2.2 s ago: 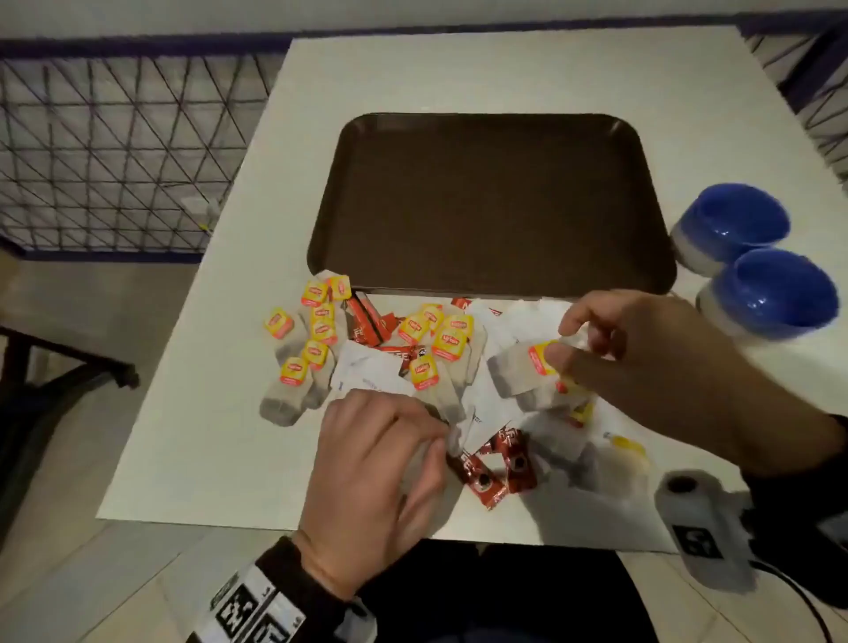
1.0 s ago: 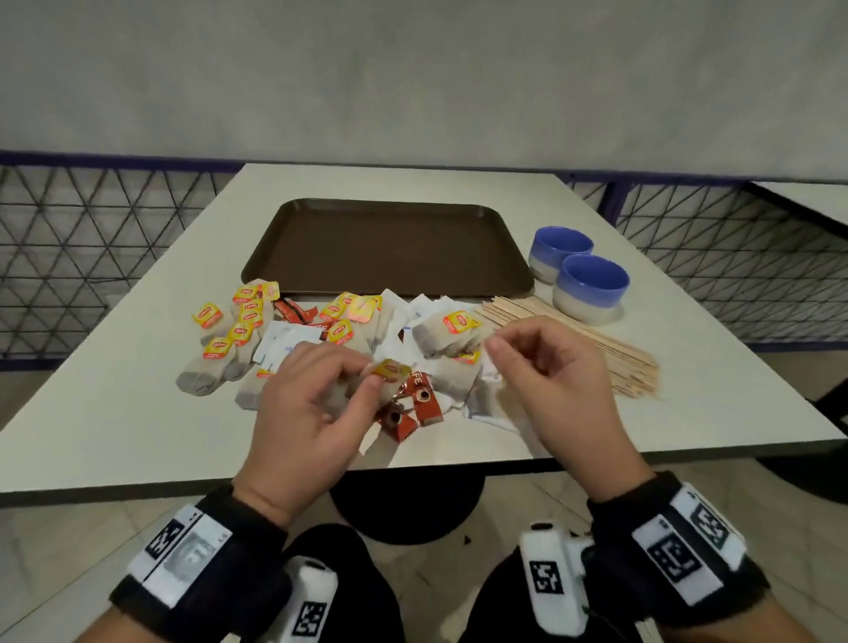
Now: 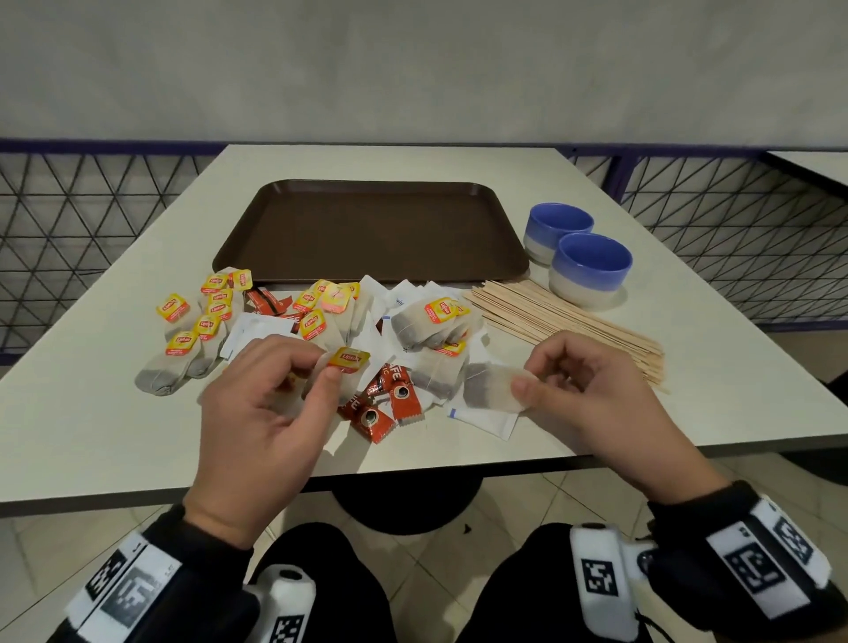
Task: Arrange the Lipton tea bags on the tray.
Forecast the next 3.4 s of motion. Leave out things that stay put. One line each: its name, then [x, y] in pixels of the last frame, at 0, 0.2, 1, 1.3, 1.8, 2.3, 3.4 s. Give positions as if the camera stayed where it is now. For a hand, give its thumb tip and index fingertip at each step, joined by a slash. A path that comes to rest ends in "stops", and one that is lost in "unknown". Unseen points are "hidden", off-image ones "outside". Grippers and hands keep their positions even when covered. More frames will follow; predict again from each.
Lipton tea bag: [493, 387] [537, 371] [334, 359] [332, 363] [331, 362] [328, 366] [329, 371]
left hand: [332, 370]/[336, 378] [328, 363]/[337, 364] [320, 364]/[319, 363] [290, 349]/[331, 341] [306, 351]/[332, 352] [309, 354]/[337, 364] [318, 362]/[342, 350]
right hand: [514, 384]/[527, 379] [539, 356]/[537, 334] [350, 342]/[350, 346] [346, 343]/[350, 350] [354, 341]/[343, 331] [352, 340]/[334, 321] [350, 350]/[352, 346]

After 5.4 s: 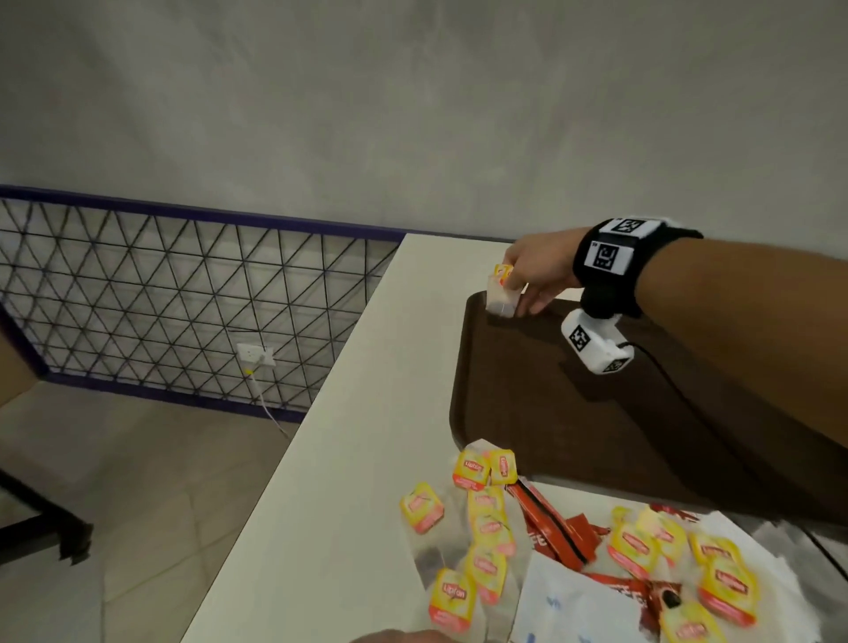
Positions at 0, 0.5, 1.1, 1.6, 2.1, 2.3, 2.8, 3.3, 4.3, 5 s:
pair of Lipton tea bags: [448, 613] [448, 613] [448, 613] [448, 613] [433, 630] outside [489, 640] [491, 617] [473, 594] [494, 625]

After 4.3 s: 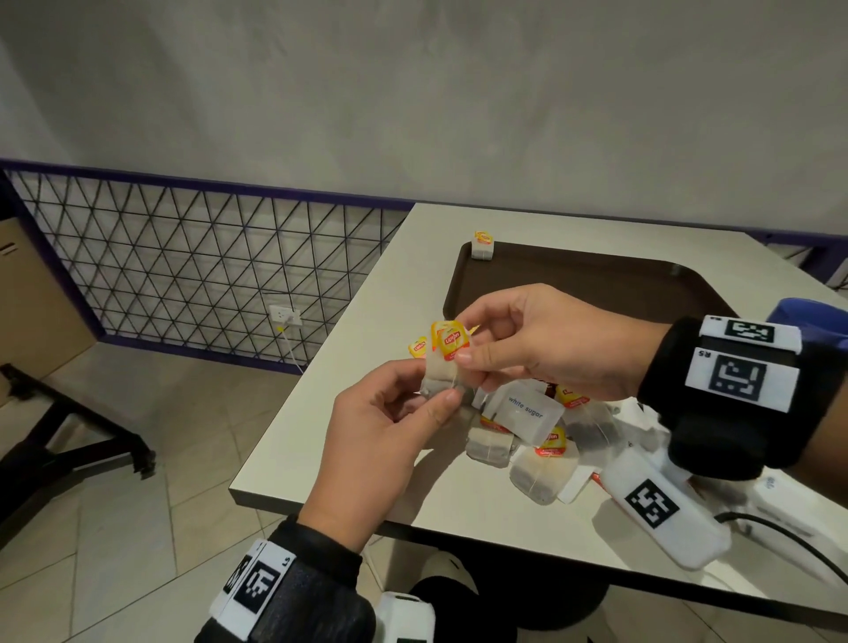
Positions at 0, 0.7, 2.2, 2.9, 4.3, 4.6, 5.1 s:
left hand: [452, 401]/[452, 371] [473, 408]/[465, 385] [468, 406]/[461, 373] [469, 409]/[467, 370] unknown
right hand: [460, 361]/[447, 345] [447, 354]/[437, 333] [475, 343]/[472, 345] [466, 340]/[456, 340] unknown

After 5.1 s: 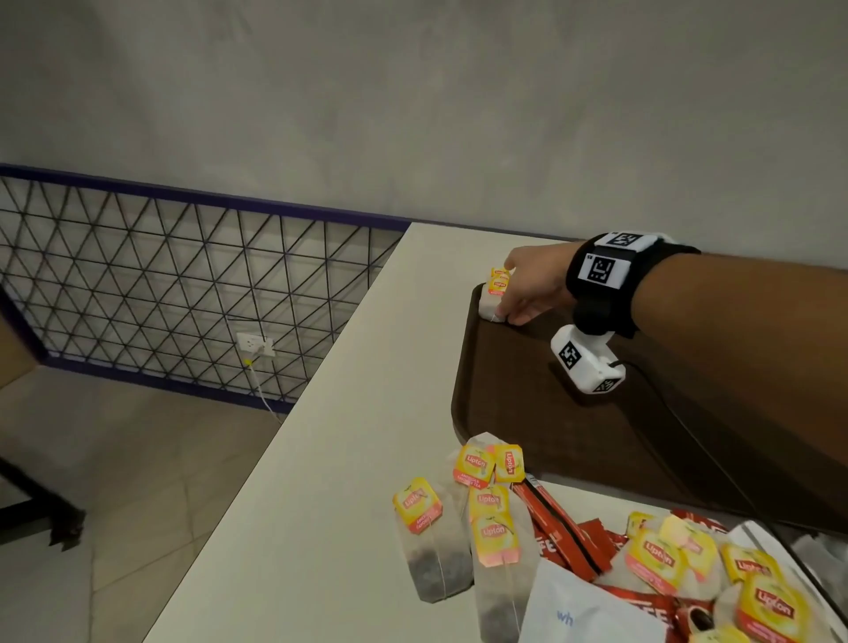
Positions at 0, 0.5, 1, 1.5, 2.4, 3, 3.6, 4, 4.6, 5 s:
Lipton tea bag: [431, 540] [431, 540] [423, 578] outside outside outside outside outside outside outside

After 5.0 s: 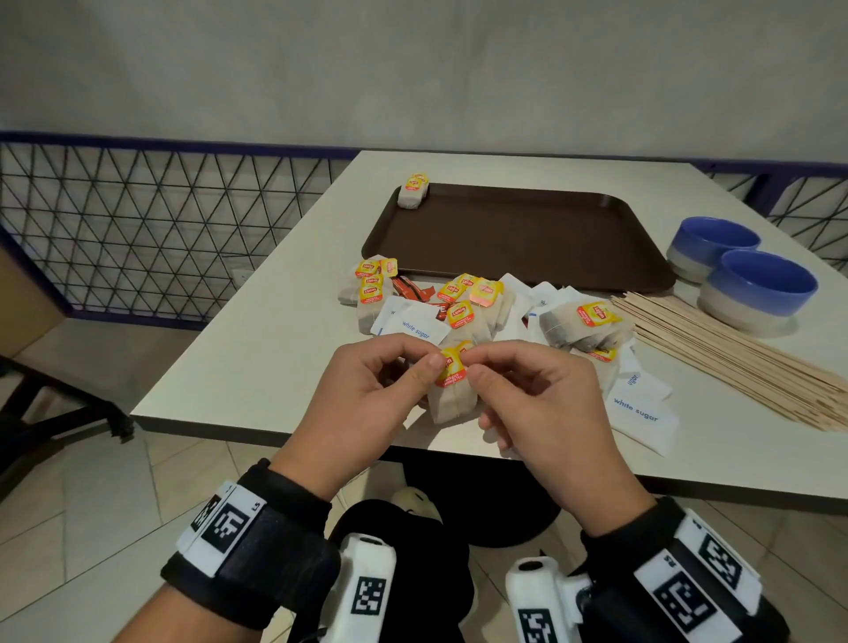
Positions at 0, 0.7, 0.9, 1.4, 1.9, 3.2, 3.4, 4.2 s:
Lipton tea bag: [443, 371] [422, 327] [408, 317] [393, 309] [394, 326] hidden hidden hidden
Lipton tea bag: [453, 388] [449, 370] [428, 348] [408, 332] [400, 330] hidden hidden hidden
left hand: [437, 359]/[450, 368] [395, 345]/[414, 333] [387, 339]/[388, 333] [371, 325]/[378, 307] [402, 348]/[393, 299] unknown
right hand: [471, 366]/[460, 361] [456, 357]/[453, 347] [439, 339]/[437, 324] [419, 319]/[416, 298] [419, 307]/[423, 278] unknown

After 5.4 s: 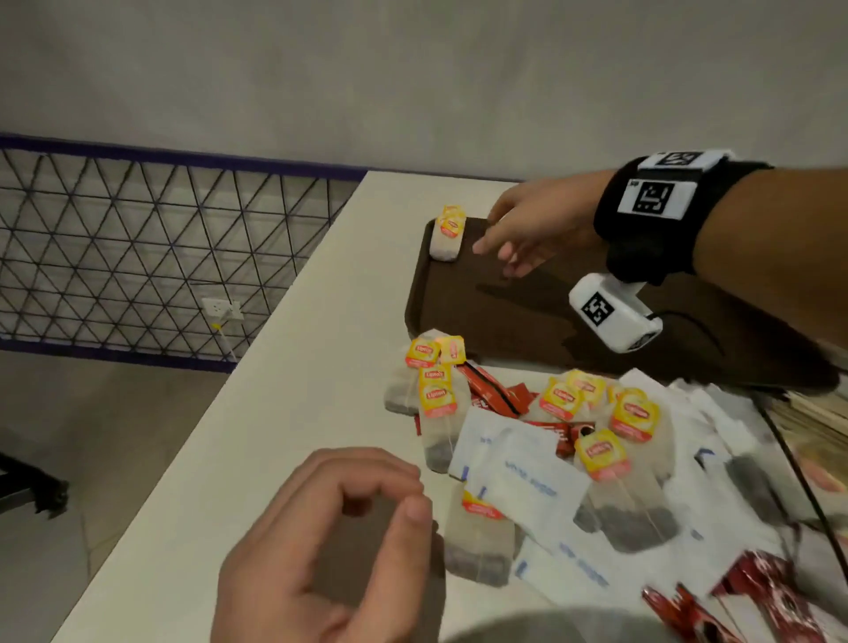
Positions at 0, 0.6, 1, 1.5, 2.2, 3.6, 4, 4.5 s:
Lipton tea bag: [643, 434] [643, 434] [640, 428] [637, 422] [758, 384] [689, 534] [709, 553] [671, 514]
Lipton tea bag: [621, 488] [621, 488] [621, 488] [621, 488] [612, 450] [635, 494] [643, 503] [632, 493]

